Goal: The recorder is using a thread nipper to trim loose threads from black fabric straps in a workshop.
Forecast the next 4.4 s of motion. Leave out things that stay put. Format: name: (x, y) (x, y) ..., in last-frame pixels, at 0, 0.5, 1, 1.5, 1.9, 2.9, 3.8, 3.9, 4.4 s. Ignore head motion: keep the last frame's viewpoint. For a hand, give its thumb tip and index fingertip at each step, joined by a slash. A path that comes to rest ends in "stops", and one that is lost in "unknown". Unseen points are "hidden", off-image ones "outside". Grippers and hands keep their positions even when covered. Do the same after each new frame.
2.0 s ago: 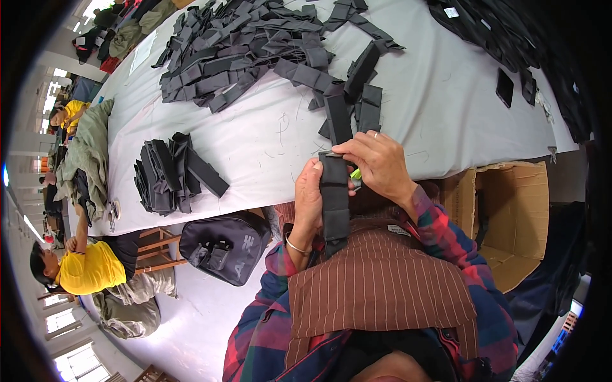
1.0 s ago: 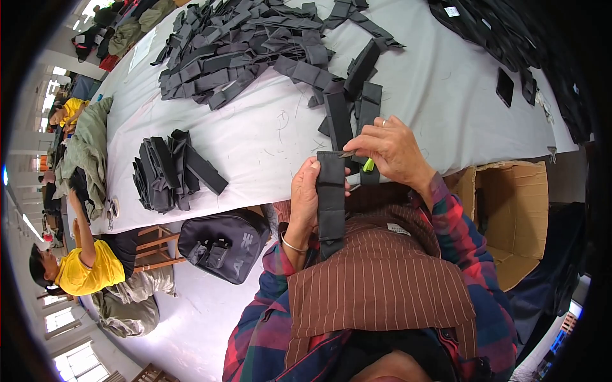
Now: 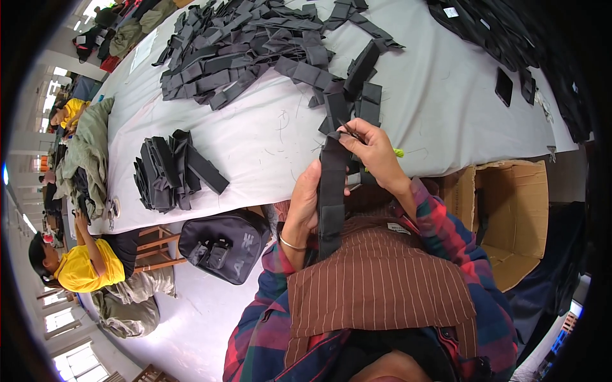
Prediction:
thread nipper with green cord: (355, 136) (359, 152) (353, 175) (353, 174) (364, 154) (341, 167) (327, 160) hidden hidden
black fabric strap: (332, 195) (321, 172) (312, 155) (301, 167) (295, 159) stops
left hand: (310, 159)/(337, 162) (330, 188)/(327, 148) (308, 166)/(306, 148) (292, 164)/(296, 160) (295, 164)/(288, 155) (306, 166)/(293, 155) (313, 175)/(287, 158) stops
right hand: (341, 137)/(342, 137) (345, 161)/(341, 156) (350, 176)/(344, 166) (354, 177)/(346, 164) (359, 162)/(358, 146) (346, 169)/(347, 163) (328, 162)/(332, 158) stops

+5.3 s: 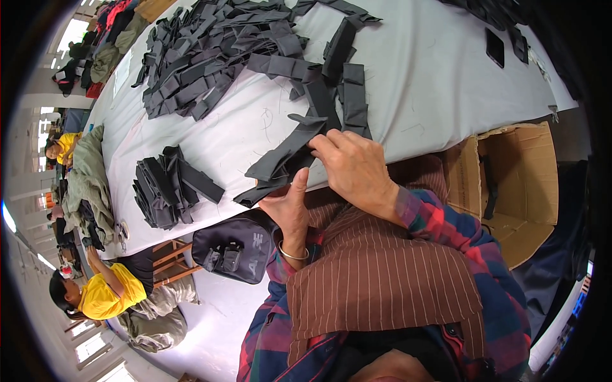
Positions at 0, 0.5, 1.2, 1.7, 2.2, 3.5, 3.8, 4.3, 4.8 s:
thread nipper with green cord: hidden hidden (338, 143) (328, 132) (322, 134) (333, 141) (332, 142) (332, 140) (342, 131)
black fabric strap: (281, 161) (285, 162) (296, 160) (313, 165) (326, 186) (320, 197) (320, 198) (323, 198) (325, 196)
left hand: (306, 171)/(275, 158) (308, 173)/(278, 157) (287, 161)/(280, 157) (306, 163)/(295, 154) (326, 174)/(313, 139) (320, 190)/(322, 153) (320, 190)/(321, 153) (325, 189)/(329, 155) (326, 187)/(329, 155)
right hand: (324, 153)/(324, 149) (323, 158)/(324, 153) (340, 149)/(333, 137) (334, 134)/(328, 124) (332, 135)/(326, 126) (339, 143)/(334, 135) (339, 143)/(335, 135) (338, 140)/(330, 132) (353, 131)/(343, 120)

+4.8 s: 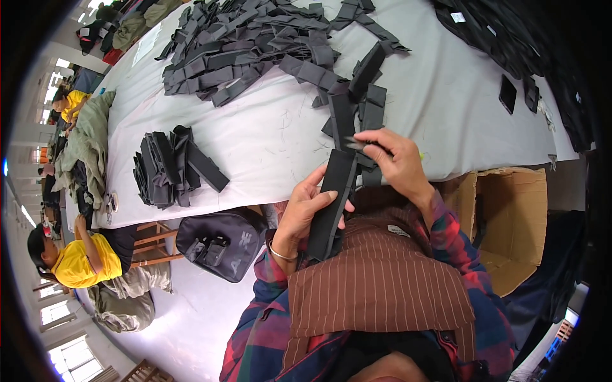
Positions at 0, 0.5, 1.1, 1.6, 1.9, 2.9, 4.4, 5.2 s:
thread nipper with green cord: (360, 144) (347, 151) (352, 169) (337, 189) (350, 186) (344, 193) (356, 168) (358, 172)
black fabric strap: (332, 202) (333, 202) (319, 188) (317, 185) (321, 196) (325, 208) (337, 196) (329, 182)
left hand: (335, 194)/(341, 165) (338, 193)/(339, 162) (314, 180)/(323, 176) (308, 185)/(323, 177) (318, 189)/(322, 179) (330, 211)/(322, 180) (342, 207)/(324, 163) (318, 170)/(335, 169)
right hand: (369, 146)/(362, 135) (357, 152)/(353, 144) (353, 171)/(347, 162) (341, 191)/(336, 185) (350, 188)/(342, 182) (353, 194)/(349, 188) (341, 172)/(339, 165) (352, 180)/(346, 165)

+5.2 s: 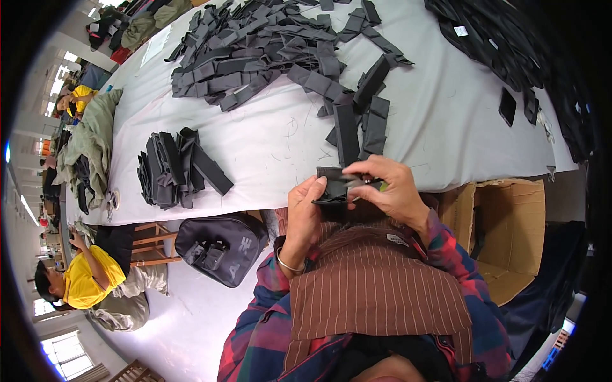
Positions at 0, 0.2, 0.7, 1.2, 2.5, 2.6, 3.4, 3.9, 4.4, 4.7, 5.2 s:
thread nipper with green cord: (361, 180) (361, 170) (359, 173) (358, 178) (345, 197) (344, 197) (347, 208) (345, 207) (352, 182) (347, 183) (339, 185)
black fabric strap: (332, 189) (331, 194) (331, 198) (332, 200) (323, 183) (323, 184) (320, 177) (328, 177) (324, 176) (328, 180) (331, 177)
left hand: (322, 178)/(339, 177) (319, 176)/(337, 179) (319, 177)/(337, 182) (322, 181)/(337, 184) (332, 196)/(316, 193) (334, 198)/(317, 194) (325, 191)/(304, 179) (322, 191)/(323, 180) (325, 192)/(319, 185) (327, 194)/(322, 188) (336, 197)/(334, 188)
right hand: (355, 188)/(349, 173) (365, 176)/(360, 161) (368, 174)/(363, 162) (366, 179)/(360, 168) (349, 201)/(348, 192) (346, 203)/(348, 193) (343, 207)/(337, 199) (345, 207)/(340, 200) (354, 187)/(354, 177) (354, 184)/(355, 177) (344, 188)/(344, 180)

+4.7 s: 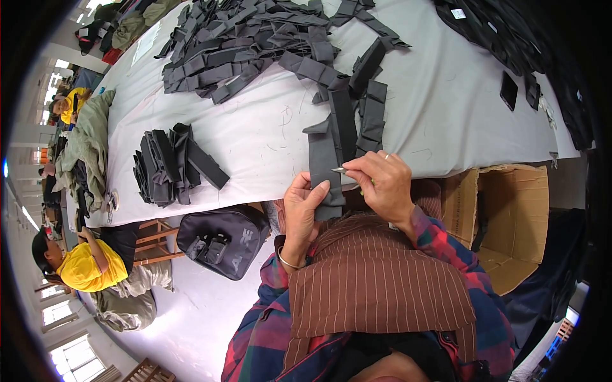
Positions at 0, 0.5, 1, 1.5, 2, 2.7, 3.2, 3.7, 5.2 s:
thread nipper with green cord: (345, 171) (337, 173) (350, 160) (353, 162) (352, 174) (346, 177) (331, 174) (330, 170) (368, 169)
black fabric strap: (325, 169) (328, 165) (329, 157) (321, 168) (308, 161) (308, 163) (304, 164) (307, 165) (159, 156)
left hand: (325, 183)/(320, 177) (334, 186)/(332, 176) (344, 194)/(343, 185) (320, 166)/(307, 151) (316, 163)/(304, 146) (320, 165)/(307, 151) (316, 168)/(303, 154) (316, 170)/(307, 153) (164, 155)/(156, 150)
right hand: (353, 172)/(353, 164) (342, 177)/(341, 169) (338, 174)/(342, 145) (340, 176)/(331, 163) (356, 177)/(354, 165) (354, 179)/(353, 176) (342, 181)/(333, 172) (338, 178)/(331, 172) (371, 174)/(367, 164)

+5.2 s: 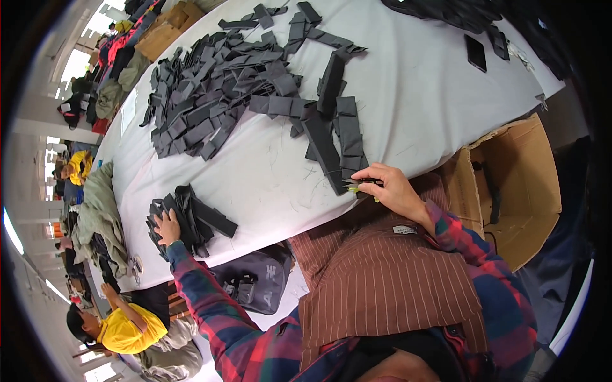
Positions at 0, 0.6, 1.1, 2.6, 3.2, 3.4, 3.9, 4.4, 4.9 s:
thread nipper with green cord: (361, 182) (373, 166) (361, 151) (353, 163) (350, 161) (366, 149) (363, 163) (349, 168) (345, 152)
black fabric strap: (324, 153) (344, 149) (335, 156) (314, 167) (321, 183) (353, 211) (299, 173) (276, 173) (290, 175)
left hand: (173, 209)/(164, 206) (332, 146)/(318, 137) (321, 156)/(322, 150) (291, 169)/(314, 156) (303, 173)/(327, 166) (332, 185)/(351, 184) (330, 177)/(333, 151) (309, 171)/(309, 155) (324, 180)/(326, 166)
right hand: (366, 186)/(359, 178) (372, 170)/(367, 159) (361, 155)/(359, 144) (354, 168)/(353, 159) (348, 168)/(346, 153) (355, 153)/(353, 139) (344, 166)/(343, 164) (340, 178)/(337, 159) (343, 156)/(339, 146)

